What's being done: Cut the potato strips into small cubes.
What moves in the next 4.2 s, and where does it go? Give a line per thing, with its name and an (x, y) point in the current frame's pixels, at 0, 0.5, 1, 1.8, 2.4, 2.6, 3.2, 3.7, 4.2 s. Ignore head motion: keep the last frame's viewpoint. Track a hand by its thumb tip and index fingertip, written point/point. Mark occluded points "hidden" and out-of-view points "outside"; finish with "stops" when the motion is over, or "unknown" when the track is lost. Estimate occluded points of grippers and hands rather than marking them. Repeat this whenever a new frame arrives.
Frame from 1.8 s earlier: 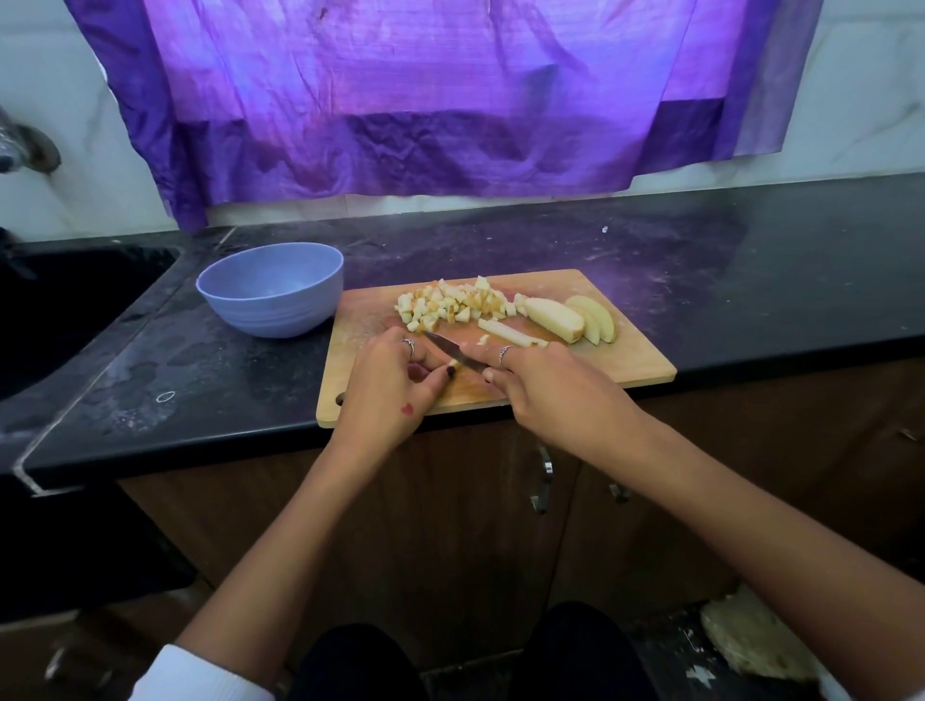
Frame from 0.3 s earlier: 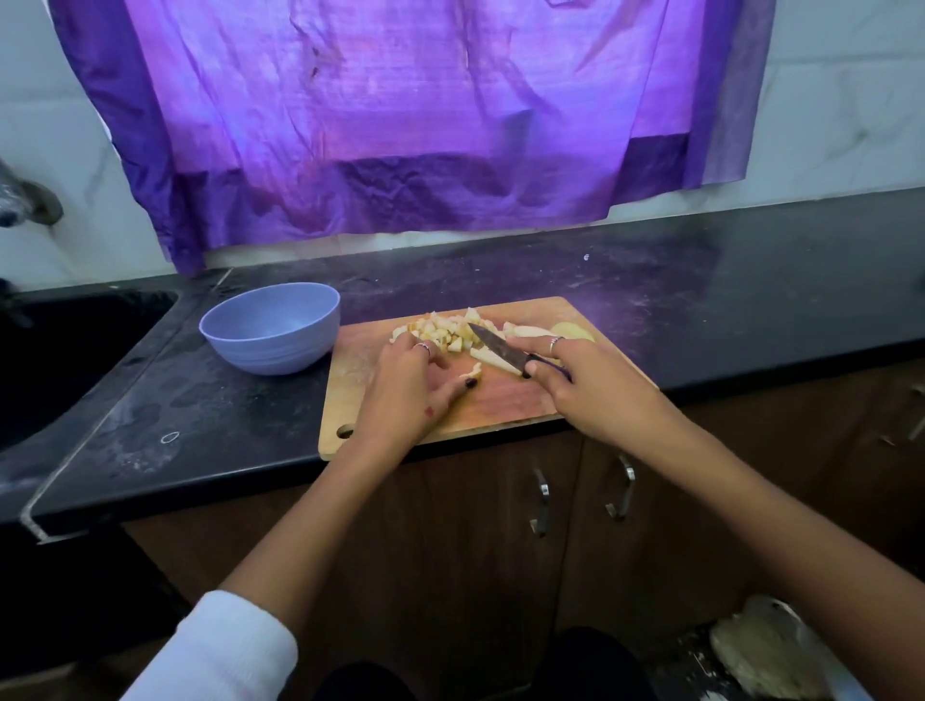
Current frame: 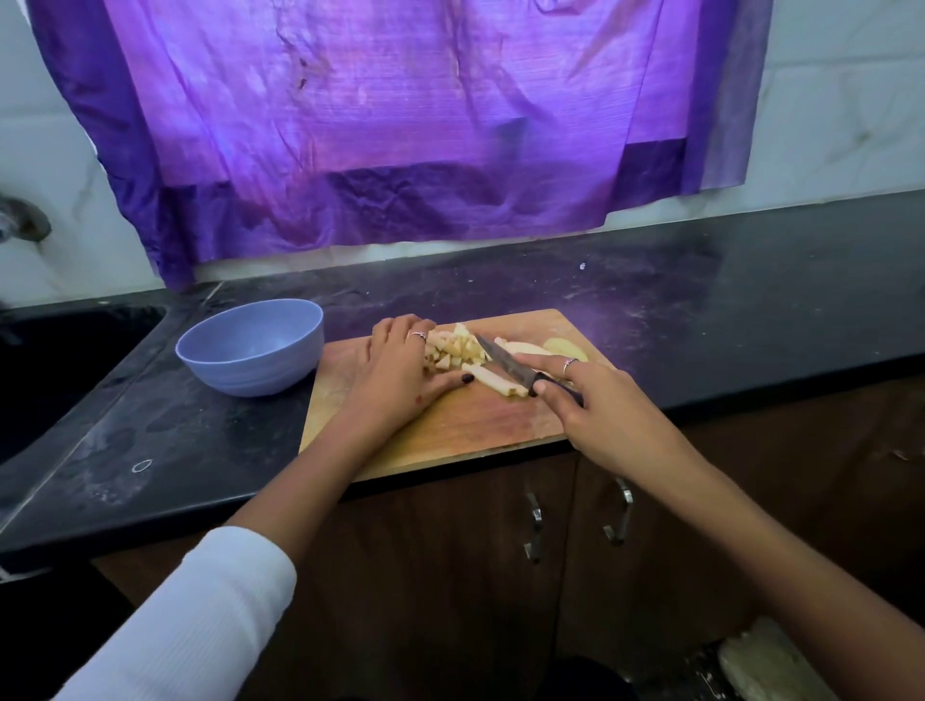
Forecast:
small black-handled knife: (520, 371) (542, 378) (549, 396) (480, 408) (469, 420) (461, 400) (448, 424) (444, 424) (426, 413)
thin potato strip: (487, 380) (501, 380) (507, 381) (427, 413) (418, 417) (419, 419) (412, 422) stops
left hand: (468, 369)/(434, 319) (531, 390)/(491, 370) (501, 346)/(480, 366) (401, 420)/(399, 414) (396, 419)/(389, 412) stops
right hand: (538, 374)/(512, 340) (559, 384)/(536, 352) (563, 401)/(538, 370) (491, 410)/(470, 378) (483, 418)/(455, 398) (482, 407)/(457, 379) (471, 421)/(430, 394) (460, 419)/(431, 393) (443, 417)/(411, 386)

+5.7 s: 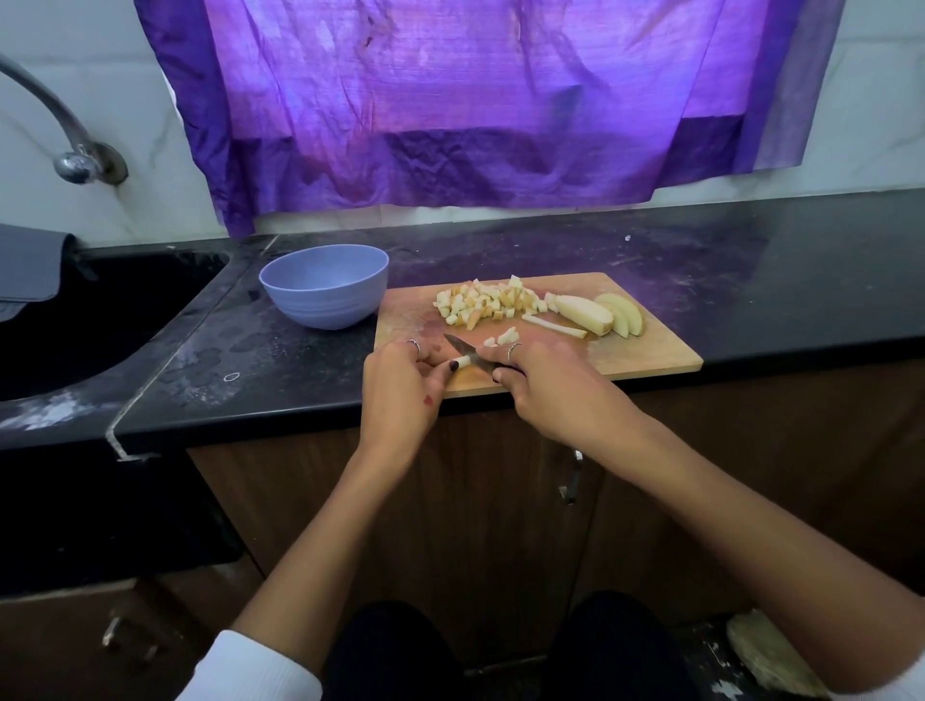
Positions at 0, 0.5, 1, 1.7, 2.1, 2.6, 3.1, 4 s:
small black-handled knife: (478, 360) (477, 357) (471, 342) (460, 361) (471, 362) (538, 346) (556, 366) (516, 315)
small bunch of potato cubes: (503, 338) (503, 338) (503, 338) (503, 338) (503, 338) (503, 338) (503, 338) (498, 305)
left hand: (449, 354)/(444, 350) (454, 353)/(443, 351) (457, 350)/(442, 350) (447, 354)/(445, 351) (446, 356)/(446, 349) (446, 328)/(452, 323) (467, 309)/(465, 306) (431, 267)/(439, 269)
right hand: (492, 362)/(473, 334) (486, 358)/(469, 328) (493, 357)/(470, 315) (473, 361)/(450, 329) (477, 360)/(450, 327) (547, 349)/(512, 315) (571, 370)/(583, 377) (523, 314)/(512, 297)

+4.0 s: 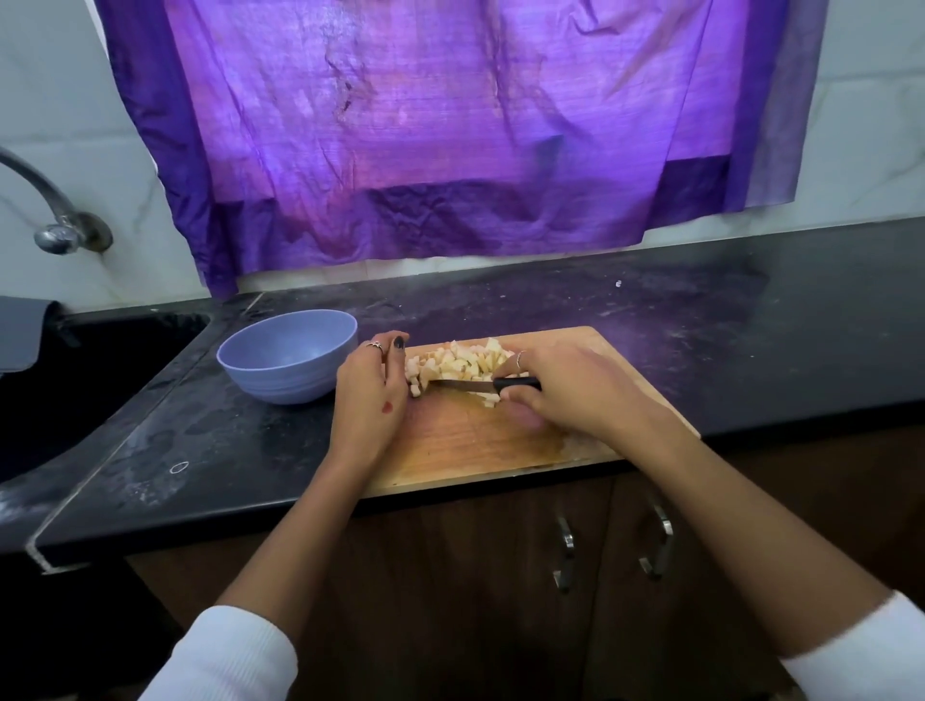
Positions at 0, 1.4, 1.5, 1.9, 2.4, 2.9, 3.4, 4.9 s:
small black-handled knife: (490, 386) (573, 340) (567, 345) (562, 349) (528, 428) (511, 426) (509, 429) (471, 441)
thin potato strip: hidden (537, 420) (531, 416) (514, 414) (446, 431) (438, 436) (439, 436) (431, 447)
left hand: (396, 339)/(407, 337) (541, 443)/(519, 425) (546, 427)/(510, 418) (501, 420)/(490, 417) (430, 441)/(415, 440) (422, 445)/(411, 437) (423, 443)/(413, 452) (427, 445)/(418, 459)
right hand: (497, 386)/(486, 365) (595, 351)/(579, 339) (588, 353)/(573, 342) (581, 357)/(568, 346) (549, 432)/(541, 415) (524, 421)/(510, 398) (523, 427)/(514, 413) (481, 441)/(472, 415)

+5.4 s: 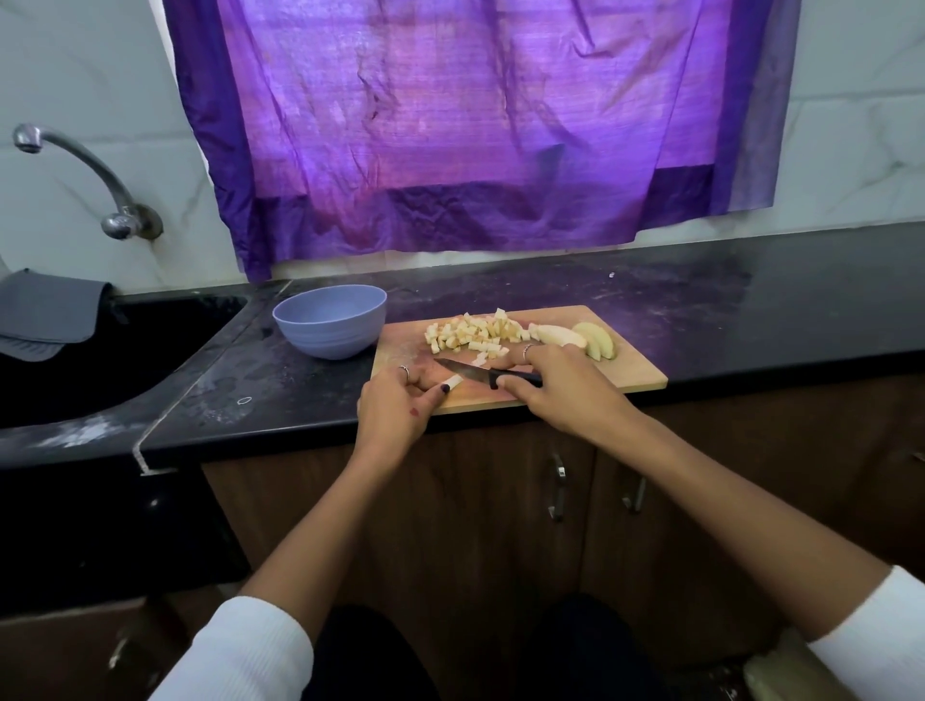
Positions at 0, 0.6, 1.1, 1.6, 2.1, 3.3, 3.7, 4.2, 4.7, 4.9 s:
small black-handled knife: (487, 376) (493, 358) (491, 383) (484, 381) (473, 385) (481, 388) (469, 388) (474, 392) (456, 387) (491, 367)
right hand: (497, 373)/(488, 352) (503, 358)/(494, 336) (501, 380)/(489, 358) (492, 383)/(482, 357) (480, 389)/(469, 367) (487, 387)/(481, 364) (476, 388)/(465, 367) (481, 394)/(477, 381) (468, 393)/(455, 368) (499, 367)/(493, 347)

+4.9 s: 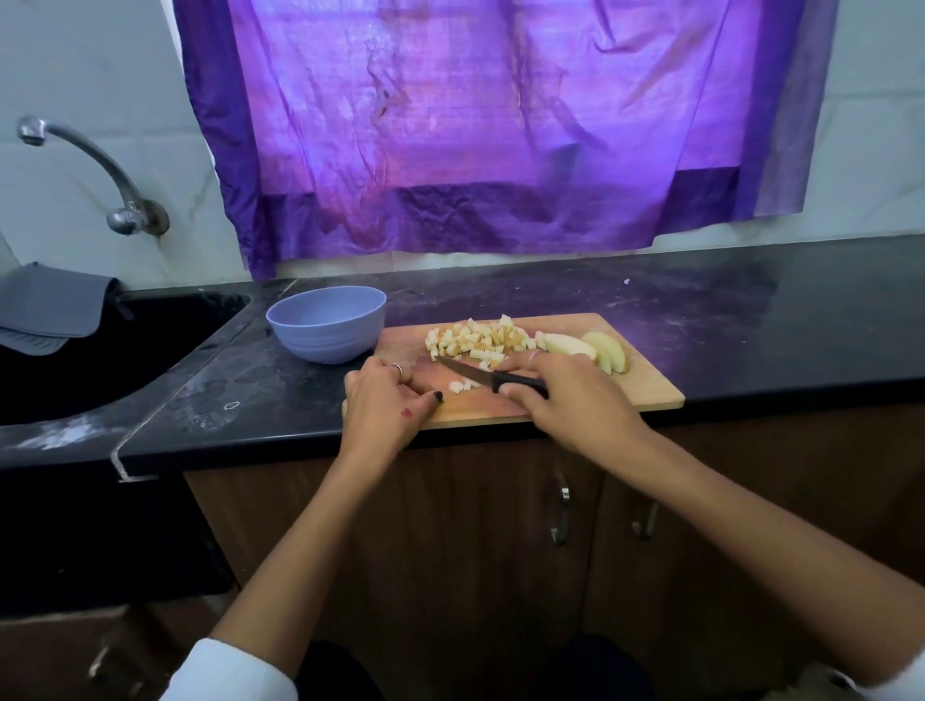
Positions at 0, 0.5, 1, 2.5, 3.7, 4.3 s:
small black-handled knife: (490, 379) (512, 378) (546, 374) (602, 298) (599, 301) (576, 366)
large potato wedge: (567, 345) (567, 345) (567, 345) (577, 337) (562, 312) (452, 356)
left hand: (439, 388)/(426, 393) (423, 336)/(419, 342) (417, 341)/(414, 353) (583, 321)/(576, 355) (556, 308)/(558, 315) (444, 376)/(448, 348)
right hand: (499, 380)/(493, 356) (526, 372)/(525, 359) (561, 373)/(562, 359) (619, 304)/(611, 320) (614, 305)/(608, 318) (593, 365)/(598, 356)

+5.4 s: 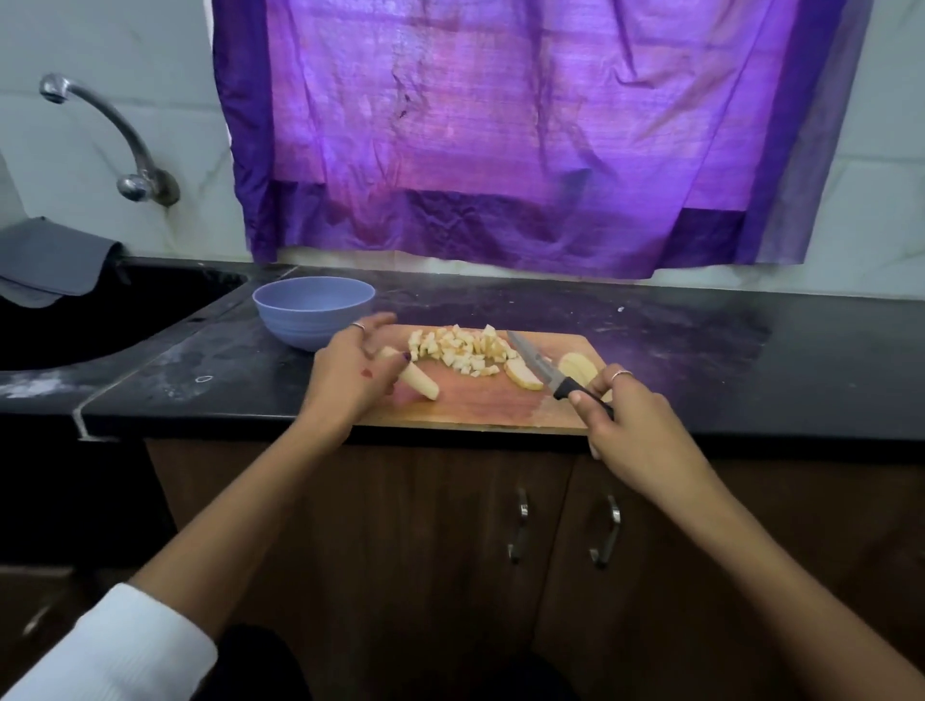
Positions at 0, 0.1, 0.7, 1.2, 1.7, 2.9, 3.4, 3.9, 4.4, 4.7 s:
small black-handled knife: (555, 382) (546, 385) (538, 381) (462, 394) (449, 405) (428, 381) (426, 377) (445, 406) (481, 392) (434, 396)
large potato wedge: (412, 374) (410, 379) (405, 388) (421, 386) (421, 387) (419, 391) (426, 393) (420, 389) (416, 388) (412, 386)
thick potato strip: hidden hidden hidden hidden hidden hidden hidden (423, 377) (444, 375) (445, 375)
left hand: (403, 352)/(395, 326) (405, 365)/(387, 354) (418, 375)/(373, 370) (426, 393)/(410, 370) (426, 391)/(408, 368) (423, 392)/(400, 397) (414, 384)/(399, 381) (423, 388)/(399, 392) (426, 393)/(410, 382) (419, 391)/(405, 375)
right hand: (570, 390)/(584, 397) (556, 393)/(570, 402) (542, 395)/(554, 400) (468, 403)/(459, 392) (457, 417)/(443, 403) (443, 373)/(446, 381) (462, 380)/(458, 386) (465, 432)/(461, 421) (498, 399)/(499, 410) (438, 395)/(452, 423)

